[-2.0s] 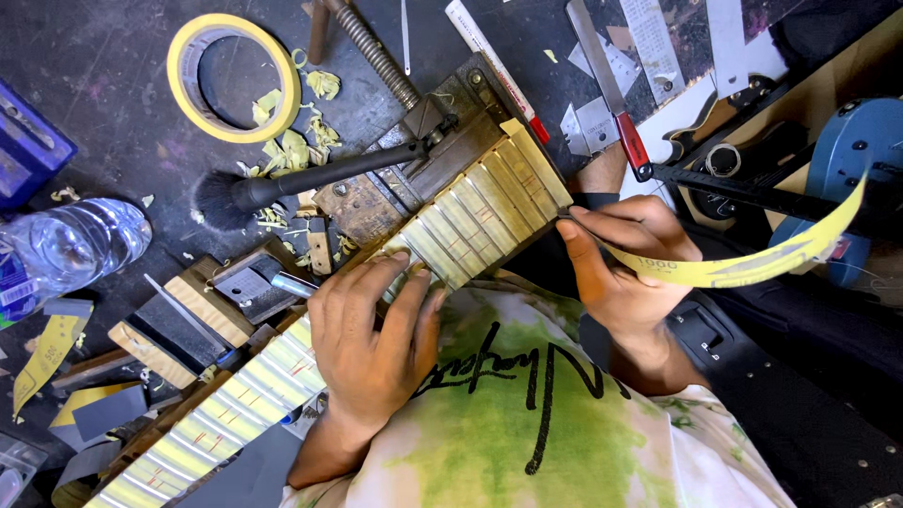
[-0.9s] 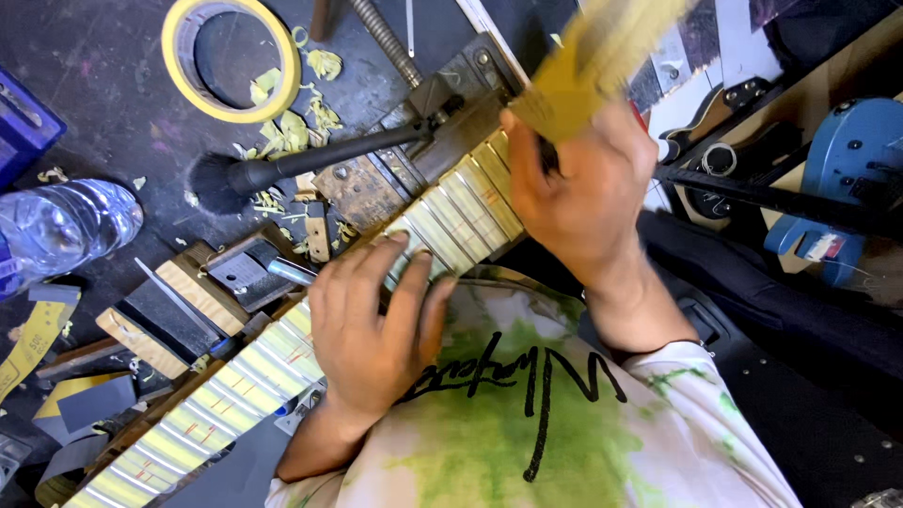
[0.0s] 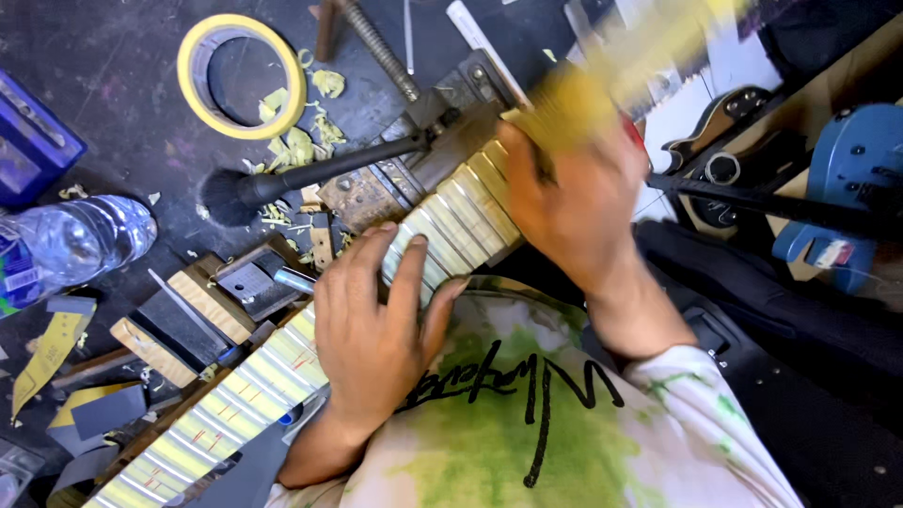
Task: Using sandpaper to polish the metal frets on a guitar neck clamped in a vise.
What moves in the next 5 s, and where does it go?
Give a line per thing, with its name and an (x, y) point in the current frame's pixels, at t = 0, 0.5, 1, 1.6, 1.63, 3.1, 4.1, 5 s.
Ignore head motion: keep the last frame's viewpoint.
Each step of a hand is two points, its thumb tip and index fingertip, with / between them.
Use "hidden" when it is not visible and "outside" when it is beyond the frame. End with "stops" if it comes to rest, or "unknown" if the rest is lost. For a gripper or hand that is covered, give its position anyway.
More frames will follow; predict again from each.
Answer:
long yellow sandpaper strip: (642, 49) (605, 40) (577, 24) (748, 195) (727, 237) (727, 235) (752, 209) (625, 89)
right hand: (513, 131)/(540, 150) (505, 140)/(530, 155) (498, 136)/(514, 149) (549, 193)/(559, 189) (559, 204)/(567, 200) (589, 224)/(594, 227) (553, 196)/(560, 183) (524, 166)/(535, 154)

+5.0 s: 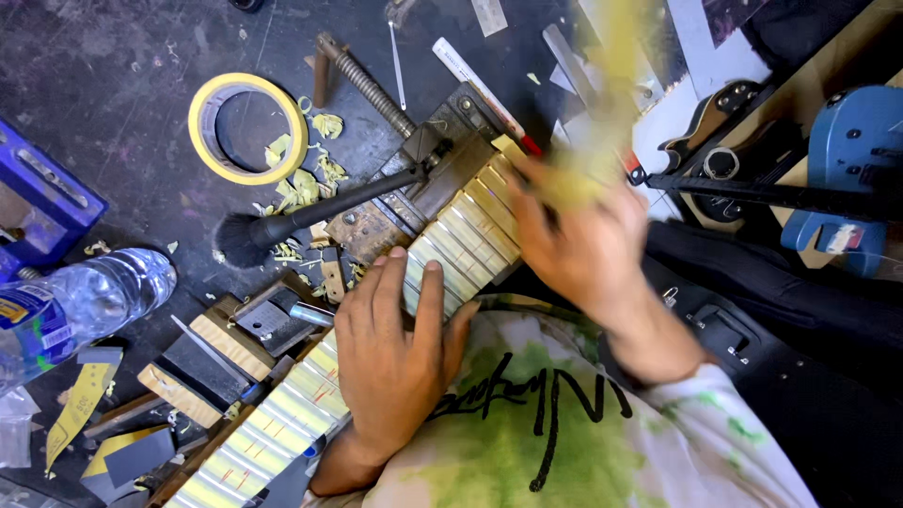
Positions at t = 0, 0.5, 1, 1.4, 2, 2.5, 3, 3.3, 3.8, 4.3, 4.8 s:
long yellow sandpaper strip: (607, 106) (662, 133) (691, 187) (700, 214) (633, 97) (642, 150) (684, 180) (507, 70) (517, 74) (555, 92) (621, 128)
right hand: (518, 186)/(527, 174) (522, 196)/(535, 184) (537, 215)/(539, 209) (559, 214)/(573, 219) (535, 194)/(543, 177) (540, 204)/(573, 174) (549, 208)/(563, 206) (509, 148)/(511, 137) (513, 159)/(515, 155) (528, 175)/(533, 173) (557, 208)/(558, 200)

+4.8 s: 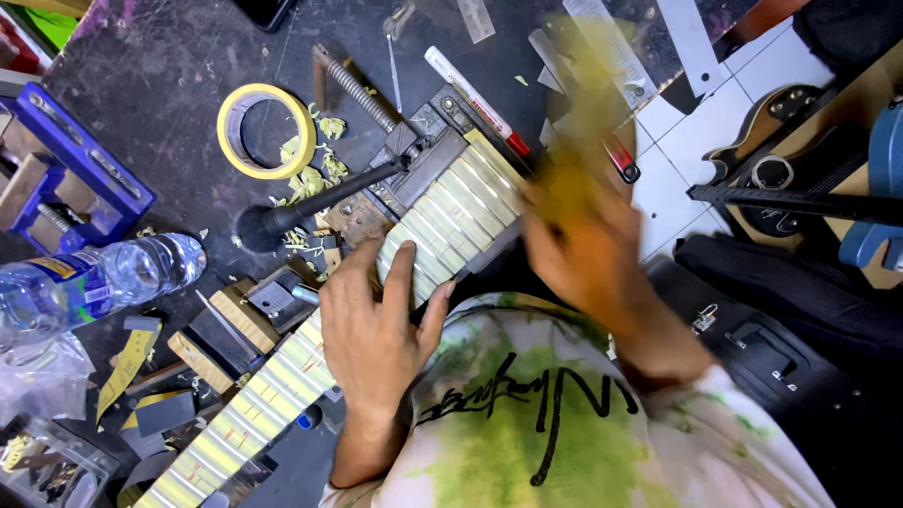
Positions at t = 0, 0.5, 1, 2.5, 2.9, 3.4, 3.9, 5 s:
long yellow sandpaper strip: (586, 120) (690, 271) (646, 287) (706, 235) (694, 226) (661, 173) (676, 214) (505, 89)
left hand: (448, 286)/(406, 249) (529, 356)/(521, 324) (552, 357)/(546, 337) (472, 366)/(473, 343) (429, 314)/(427, 294) (424, 302)/(419, 292) (425, 304)/(423, 297) (454, 270)/(428, 238)
right hand: (529, 199)/(528, 191) (537, 344)/(543, 328) (545, 354)/(553, 328) (526, 273)/(532, 276) (522, 223)/(526, 221) (497, 200)/(507, 182) (506, 210)/(504, 210) (483, 170)/(470, 152)

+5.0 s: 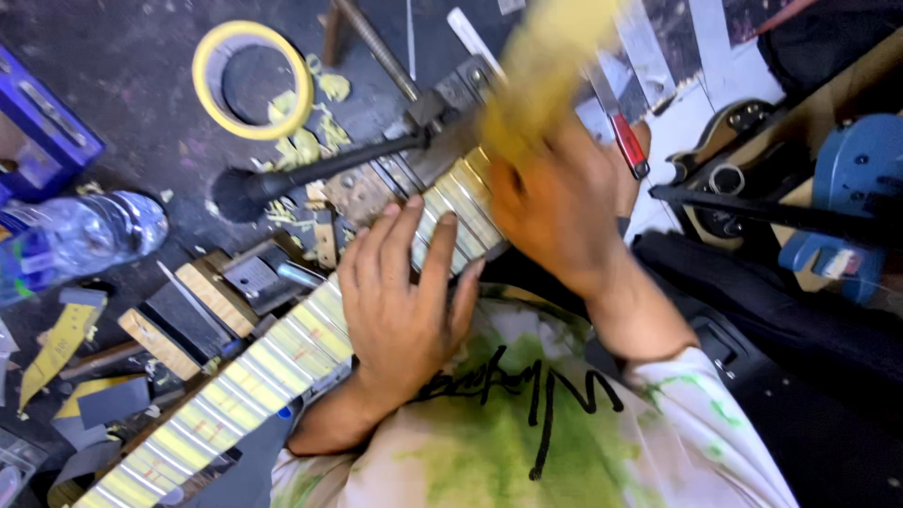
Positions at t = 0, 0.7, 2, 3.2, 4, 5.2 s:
long yellow sandpaper strip: (550, 63) (709, 261) (699, 223) (715, 212) (688, 181) (536, 48)
right hand: (514, 150)/(501, 129) (536, 207)/(551, 194) (542, 203)/(546, 193) (537, 196)/(546, 199) (530, 180)/(536, 172) (493, 133)/(509, 145)

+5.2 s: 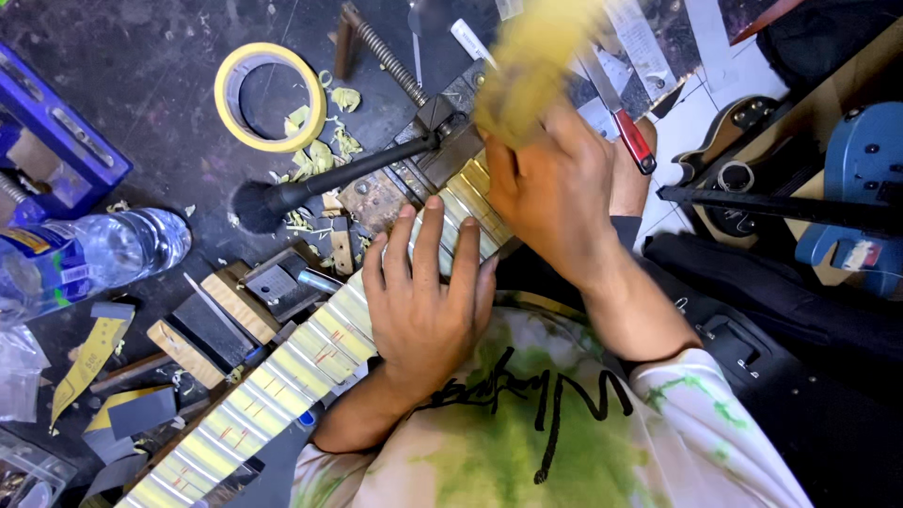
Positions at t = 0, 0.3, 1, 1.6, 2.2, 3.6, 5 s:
long yellow sandpaper strip: (536, 54) (685, 191) (511, 51) (692, 209) (717, 197) (685, 156) (649, 172)
right hand: (498, 137)/(514, 148) (542, 200)/(558, 202) (497, 129)/(498, 128) (542, 206)/(555, 204) (551, 206)/(562, 210) (536, 186)/(547, 177) (543, 199)/(565, 190)

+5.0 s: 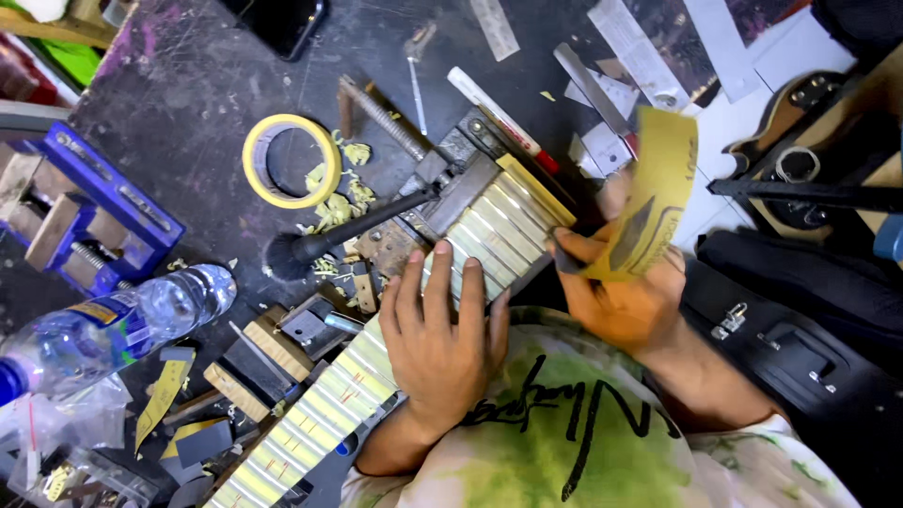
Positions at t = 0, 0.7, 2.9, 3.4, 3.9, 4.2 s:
long yellow sandpaper strip: (652, 205) (711, 238) (687, 293) (780, 369) (718, 311) (713, 333)
right hand: (545, 236)/(565, 227) (563, 247)/(577, 248) (561, 322)/(565, 321) (601, 367)/(606, 352) (562, 365)/(572, 351) (566, 347)/(560, 340)

